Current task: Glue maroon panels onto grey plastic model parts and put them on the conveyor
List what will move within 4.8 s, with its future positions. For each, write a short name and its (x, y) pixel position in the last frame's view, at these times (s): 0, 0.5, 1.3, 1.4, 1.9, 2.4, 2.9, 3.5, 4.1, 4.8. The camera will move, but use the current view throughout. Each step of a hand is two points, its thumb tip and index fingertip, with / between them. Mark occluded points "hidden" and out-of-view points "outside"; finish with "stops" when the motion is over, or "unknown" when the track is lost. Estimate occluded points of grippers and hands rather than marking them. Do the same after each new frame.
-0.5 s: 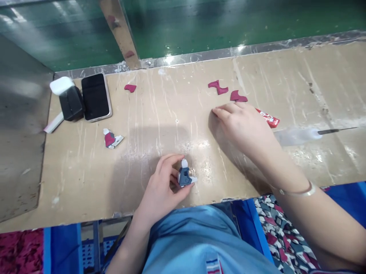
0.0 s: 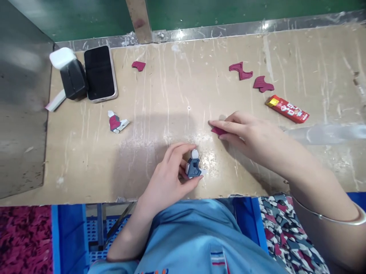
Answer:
grey plastic model part: (194, 166) (194, 164) (194, 170) (196, 171) (191, 166) (192, 167) (200, 168) (209, 171) (215, 166) (211, 178)
maroon panel: (218, 131) (206, 164) (194, 172) (196, 174) (189, 166) (189, 168) (198, 169) (206, 171) (213, 173) (208, 173)
left hand: (195, 175)/(196, 150) (196, 174)/(198, 149) (199, 185)/(199, 157) (203, 187)/(198, 159) (203, 174)/(188, 156) (199, 173)/(193, 151) (200, 169)/(200, 154) (216, 185)/(175, 140) (211, 180)/(198, 144) (210, 189)/(209, 175)
right hand: (222, 133)/(208, 127) (216, 168)/(207, 167) (202, 177)/(190, 184) (203, 176)/(196, 186) (199, 178)/(217, 173) (200, 179)/(216, 184) (204, 177)/(218, 197) (201, 179)/(222, 155) (212, 170)/(233, 158) (208, 176)/(213, 173)

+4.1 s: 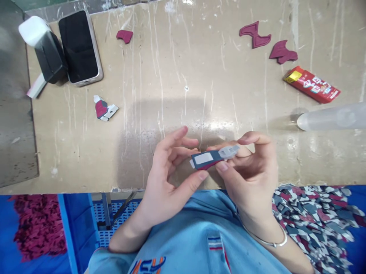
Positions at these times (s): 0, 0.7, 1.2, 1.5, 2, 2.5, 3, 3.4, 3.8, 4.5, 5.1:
grey plastic model part: (213, 158) (208, 170) (211, 189) (209, 192) (209, 198) (208, 197) (207, 198) (207, 198) (207, 198) (206, 195) (210, 193)
maroon panel: (210, 165) (205, 165) (208, 178) (200, 182) (199, 186) (198, 185) (199, 186) (199, 186) (199, 186) (198, 184) (204, 183)
left hand: (208, 173)/(192, 131) (207, 182)/(205, 168) (215, 195)/(208, 183) (219, 205)/(201, 180) (220, 217)/(189, 181) (222, 215)/(191, 181) (220, 217)/(200, 173) (222, 228)/(201, 170) (221, 227)/(188, 175) (219, 213)/(169, 183) (216, 204)/(177, 187)
right hand: (210, 162)/(236, 148) (205, 169)/(211, 165) (208, 202)/(209, 187) (206, 209)/(207, 192) (207, 216)/(207, 199) (206, 213)/(206, 197) (203, 213)/(204, 198) (203, 217)/(204, 199) (202, 215)/(204, 198) (208, 205)/(205, 197) (206, 199)/(207, 198)

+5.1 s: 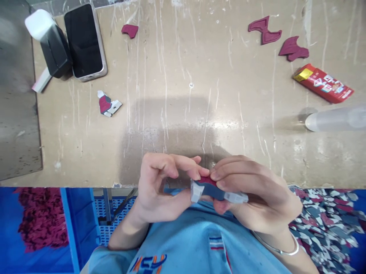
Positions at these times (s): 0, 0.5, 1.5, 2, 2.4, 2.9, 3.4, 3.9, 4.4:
grey plastic model part: (214, 191) (207, 186) (282, 160) (324, 153) (359, 148) (359, 148) hidden hidden hidden
grey model part with maroon panel: (108, 105) (108, 105) (108, 105) (110, 109) (121, 112) (116, 123) (116, 124) (115, 124) (92, 123)
maroon panel: (207, 180) (207, 180) (277, 156) (336, 154) outside hidden hidden hidden hidden
white sanding stick: (42, 81) (42, 81) (42, 81) (42, 81) (42, 81) (42, 81) (42, 81) outside hidden
left hand: (219, 203)/(180, 184) (214, 196)/(199, 193) (131, 129)/(122, 97) (120, 115)/(109, 100) (139, 124)/(132, 105) (146, 131)/(138, 111) (154, 133)/(138, 103) (151, 135)/(131, 90) (136, 128)/(121, 103)
right hand: (209, 197)/(211, 196) (220, 189)/(212, 198) (268, 167)/(332, 161) unknown

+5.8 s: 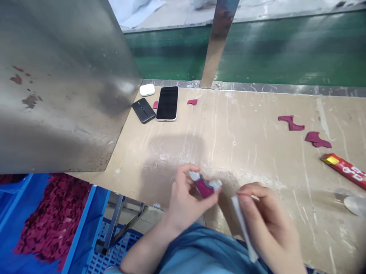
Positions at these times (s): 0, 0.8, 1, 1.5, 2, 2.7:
grey model part with maroon panel: (204, 186) (152, 100) (142, 85) (142, 87) (172, 120) (235, 188)
white sanding stick: (244, 227) (264, 174) (215, 122) (208, 109) (256, 98) (302, 217)
smartphone: (168, 104) (169, 96) (157, 94) (157, 88) (170, 92) (188, 102)
left hand: (217, 189)/(192, 171) (171, 112)/(164, 92) (160, 94)/(142, 80) (155, 94)/(134, 82) (175, 101)/(170, 92) (252, 204)/(239, 169)
right hand: (239, 194)/(234, 195) (269, 142)/(254, 152) (196, 117)/(199, 129) (168, 114)/(169, 107) (233, 89)/(227, 86) (294, 198)/(270, 196)

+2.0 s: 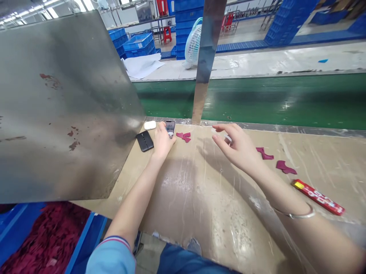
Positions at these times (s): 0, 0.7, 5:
grey model part with maroon panel: (170, 152) (224, 213) (230, 217)
white sanding stick: (228, 140) (267, 235) (241, 219)
smartphone: (169, 129) (164, 137) (164, 137)
left hand: (173, 135)/(169, 128) (239, 228)/(226, 195) (241, 226)/(234, 213)
right hand: (212, 133)/(209, 129) (264, 220)/(248, 218) (242, 223)/(241, 225)

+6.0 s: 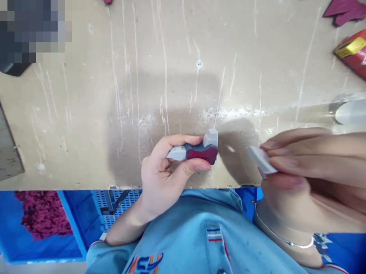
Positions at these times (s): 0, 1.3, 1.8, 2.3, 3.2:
grey model part with maroon panel: (196, 151) (199, 153) (194, 152) (195, 150) (191, 158)
white sanding stick: (261, 161) (262, 170) hidden hidden (288, 193)
left hand: (211, 157)/(199, 142) (219, 163)/(204, 145) (210, 156)/(198, 143) (208, 156)/(197, 143) (204, 170)/(196, 150)
right hand: (258, 174)/(245, 170) (221, 181)/(217, 142) (224, 187)/(205, 154) unknown

